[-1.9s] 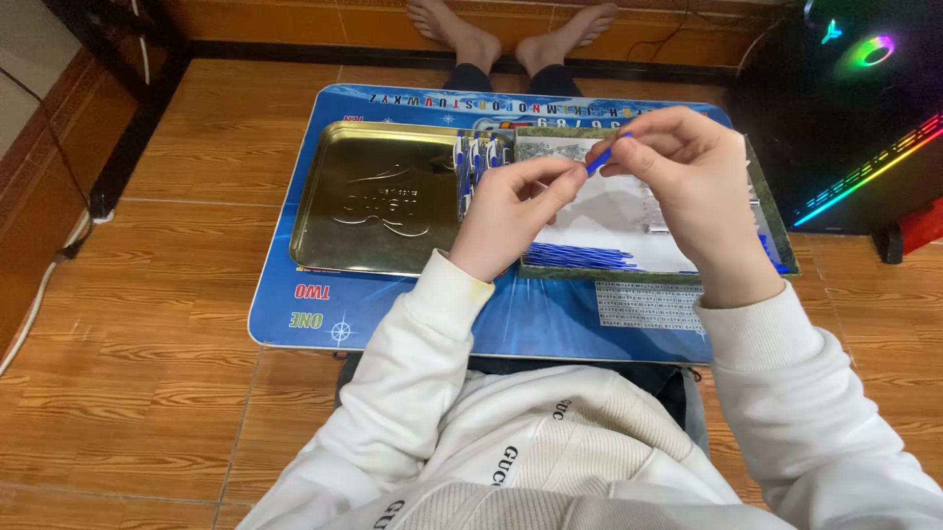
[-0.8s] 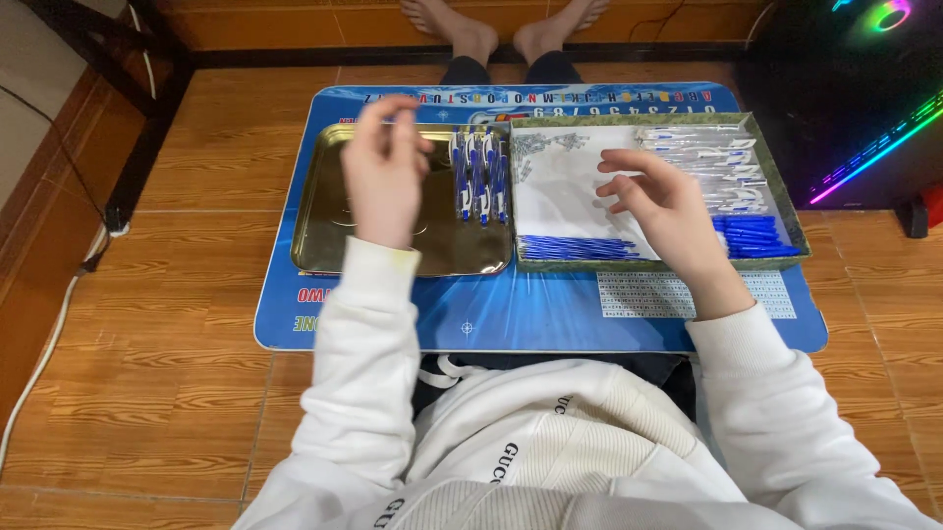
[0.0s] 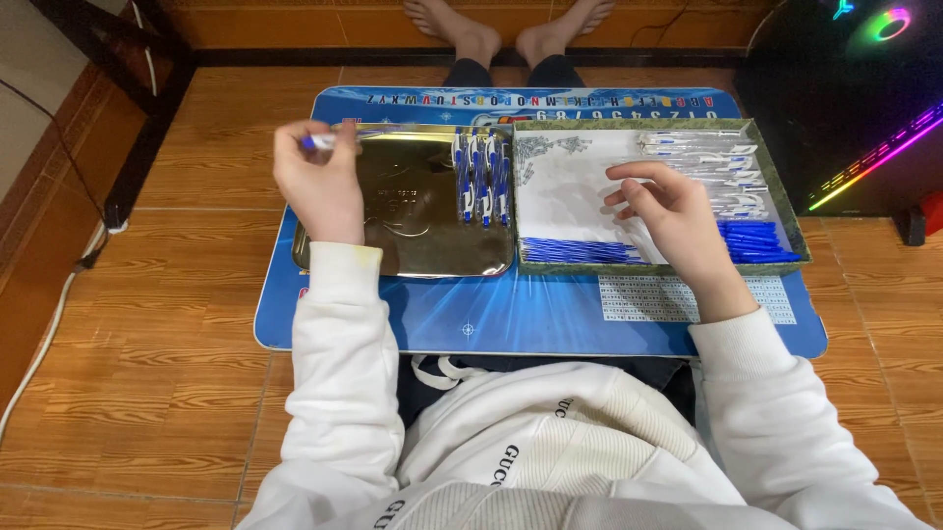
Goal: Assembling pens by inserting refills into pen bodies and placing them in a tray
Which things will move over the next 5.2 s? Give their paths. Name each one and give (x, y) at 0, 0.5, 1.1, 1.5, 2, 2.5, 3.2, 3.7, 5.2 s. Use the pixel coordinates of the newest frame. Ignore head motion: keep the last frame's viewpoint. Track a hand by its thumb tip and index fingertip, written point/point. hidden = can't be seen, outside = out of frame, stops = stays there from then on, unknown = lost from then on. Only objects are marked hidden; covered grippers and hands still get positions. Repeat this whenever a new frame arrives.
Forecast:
clear pen with white clip: (354, 138) (420, 165) hidden hidden hidden hidden hidden hidden hidden
clear pen with white clip: hidden hidden hidden hidden hidden hidden (611, 136) (597, 135) (506, 138)
left hand: (348, 118)/(326, 121) (423, 188)/(418, 182) (451, 173)/(446, 181) (452, 173)/(445, 171) (457, 167)/(449, 155) (527, 144)/(531, 131) (608, 145)/(612, 136) (575, 141)/(557, 66) (512, 141)/(509, 132)
right hand: (631, 184)/(610, 172) (626, 189)/(608, 178) (679, 167)/(667, 152) (689, 181)/(688, 156) (690, 172)/(694, 160) (694, 174)/(695, 166) (640, 150)/(628, 134) (640, 152)/(633, 138) (558, 159)/(564, 159)

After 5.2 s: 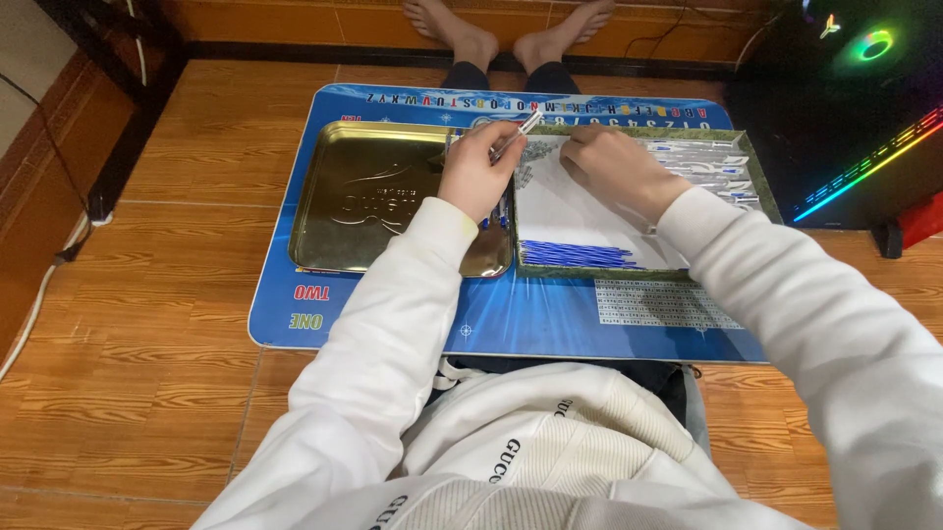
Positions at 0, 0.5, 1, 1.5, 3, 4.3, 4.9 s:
clear pen with white clip: (516, 135) (516, 146) (517, 148) (515, 145) (518, 165) (518, 146) (521, 149)
small metal spring: hidden (564, 127) (545, 135) (541, 128) hidden hidden hidden
left hand: (522, 138)/(518, 130) (535, 151)/(538, 131) (539, 153)/(536, 141) (537, 147)/(538, 130) (551, 163)/(554, 153) (543, 146)/(545, 131) (550, 150)/(549, 137)
right hand: (564, 159)/(570, 160) (575, 124)/(566, 100) (555, 124)/(549, 119) (549, 128)/(545, 120) (601, 172)/(595, 165) (740, 259)/(741, 243) (737, 259)/(735, 244)

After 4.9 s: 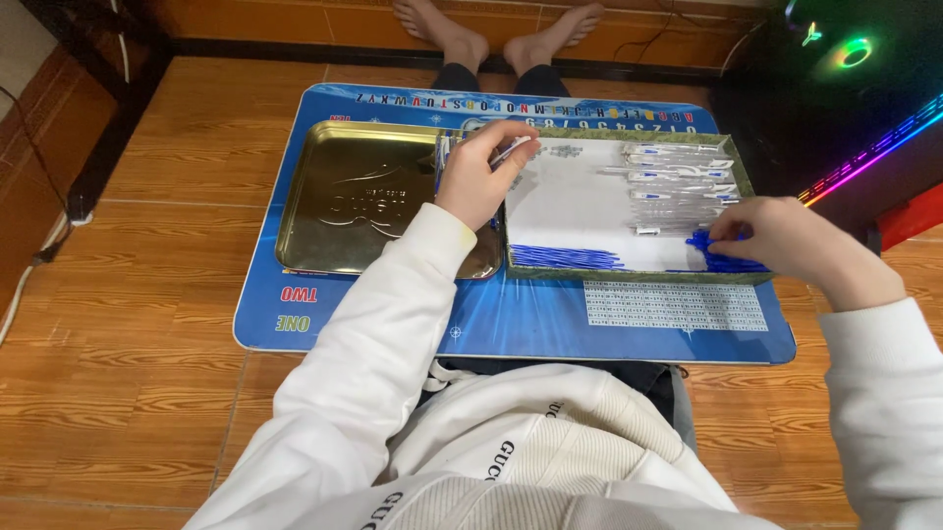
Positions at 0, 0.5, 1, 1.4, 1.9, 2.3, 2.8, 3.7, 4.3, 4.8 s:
clear pen with white clip: (507, 149) (510, 167) (511, 162) (513, 158) (437, 117) (375, 84) (391, 149) (438, 146) hidden hidden
blue pen plunger: (725, 236) (577, 139) (566, 144) (508, 118) (434, 85) (373, 58) hidden hidden hidden hidden
left hand: (535, 149)/(534, 136) (547, 159)/(556, 151) (545, 157)/(551, 147) (547, 157)/(550, 151) (484, 115)/(500, 89) (382, 77)/(371, 69) (390, 163)/(394, 144) (434, 149)/(440, 159) (444, 139)/(442, 128) (454, 143)/(453, 132)
right hand: (721, 256)/(720, 242) (597, 130)/(603, 111) (578, 145)/(581, 128) (558, 167)/(542, 138) (612, 171)/(619, 110) (617, 174)/(614, 127) (612, 178)/(604, 137) (604, 170)/(598, 140) (653, 197)/(657, 169) (661, 193)/(660, 180)

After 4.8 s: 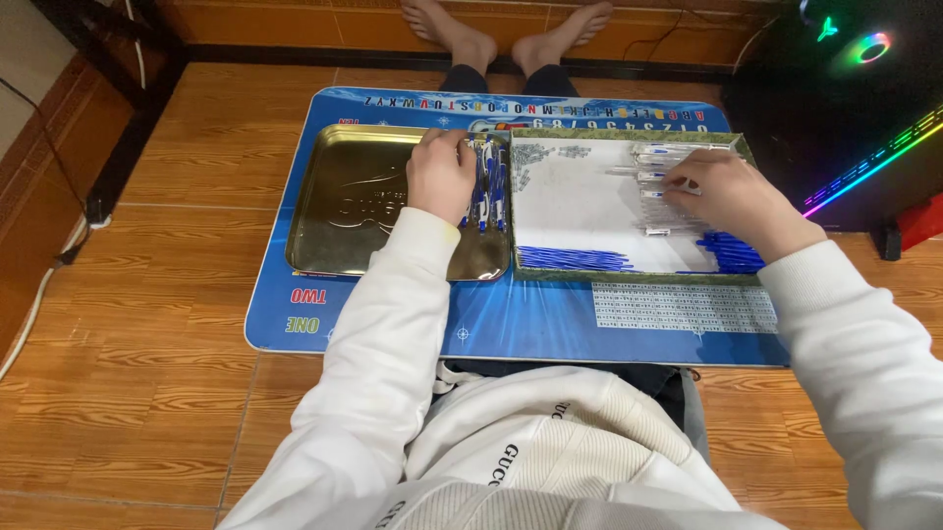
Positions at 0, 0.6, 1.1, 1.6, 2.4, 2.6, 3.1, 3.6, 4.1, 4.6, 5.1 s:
clear pen with white clip: hidden (624, 138) (529, 87) (504, 105) (490, 140) (458, 148) (510, 161) (500, 162) (502, 158) (492, 155) (496, 166)
left hand: (464, 146)/(463, 136) (587, 174)/(586, 133) (486, 122)/(490, 106) (467, 112)/(477, 103) (457, 106)/(473, 114) (449, 101)/(476, 90) (513, 140)/(526, 135) (519, 157)/(524, 152) (519, 154)/(528, 154) (513, 148)/(520, 147) (526, 162)/(533, 155)
right hand: (671, 197)/(671, 183) (639, 153)/(646, 131) (548, 176)/(539, 158) (541, 179)/(540, 168) (541, 167)/(544, 168) (547, 168)/(552, 156) (541, 144)/(532, 131) (534, 157)/(528, 150) (537, 146)/(529, 135) (554, 237)/(554, 222) (558, 255)/(563, 251)

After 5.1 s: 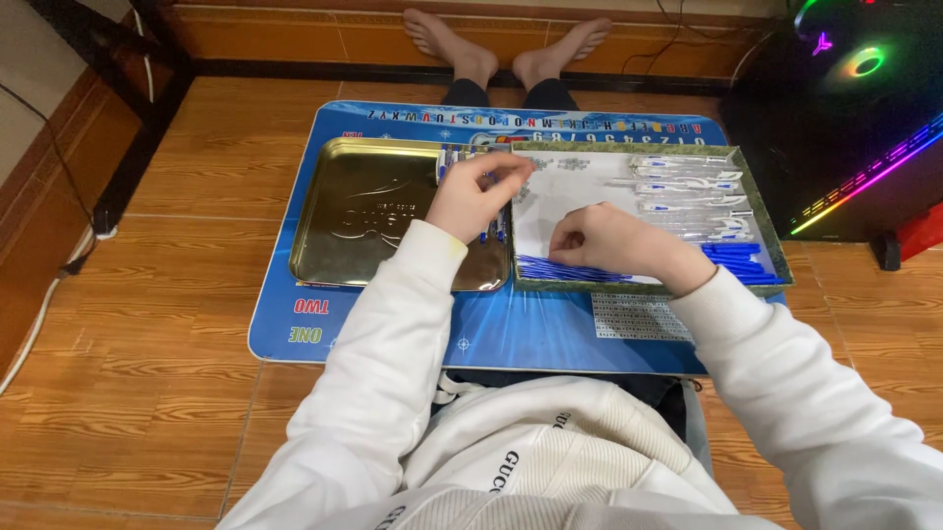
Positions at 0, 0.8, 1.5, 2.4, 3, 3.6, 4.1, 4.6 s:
clear pen with white clip: (495, 177) (508, 200) (518, 205) (520, 221) (521, 221) (494, 169) (488, 171) (484, 171)
thin blue ink refill: hidden hidden (571, 256) (569, 218) (568, 214) hidden hidden hidden
left hand: (524, 173)/(531, 166) (534, 192)/(542, 189) (538, 207)/(538, 206) (542, 228)/(546, 216) (545, 224)/(548, 218) (526, 158)/(527, 159) (522, 161)/(522, 159) (515, 158)/(517, 159)
right hand: (556, 263)/(561, 259) (559, 265)/(564, 264) (564, 254)/(568, 250) (604, 211)/(589, 216) (599, 210)/(588, 209) unknown

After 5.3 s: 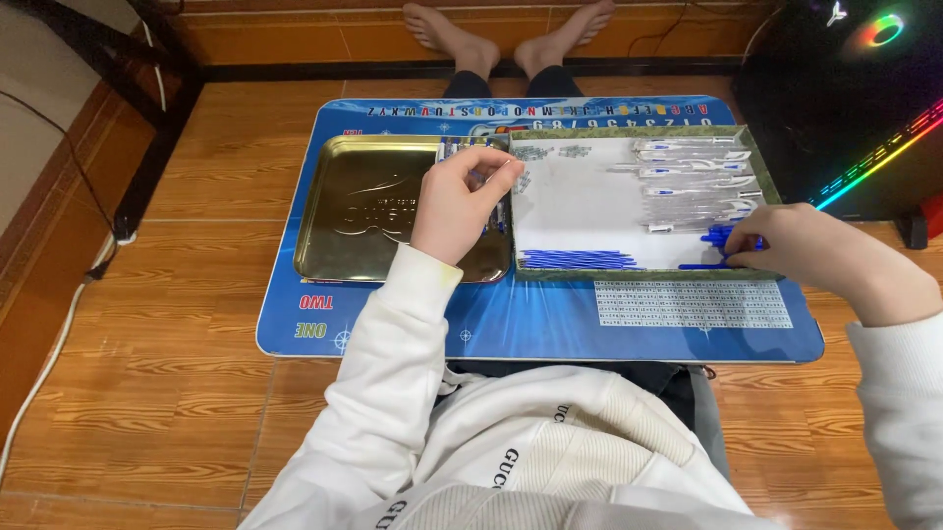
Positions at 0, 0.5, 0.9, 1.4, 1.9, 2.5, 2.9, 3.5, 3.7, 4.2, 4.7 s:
clear pen with white clip: (483, 175) (478, 174) (502, 181) (530, 196) (532, 197) (535, 194) (526, 198) (417, 145) (426, 144) (383, 136) (388, 173)
blue pen plunger: hidden hidden (668, 183) (593, 161) (585, 174) (576, 174) (519, 151) (447, 121) (426, 113) (356, 75) hidden
left hand: (520, 170)/(515, 169) (517, 167)/(514, 167) (544, 177)/(543, 171) (565, 188)/(568, 176) (568, 193)/(570, 182) (572, 189)/(573, 180) (556, 182)/(560, 182) (423, 133)/(432, 116) (447, 142)/(419, 102) (370, 100)/(375, 86) (389, 181)/(382, 174)
right hand: (742, 267)/(733, 255) (760, 256)/(751, 251) (670, 200)/(666, 151) (600, 153)/(614, 126) (593, 155)/(606, 146) (579, 164)/(586, 146) (581, 184)/(550, 177) (625, 163)/(608, 143) (610, 180)/(595, 163) (611, 181)/(595, 164) (618, 174)/(604, 155)

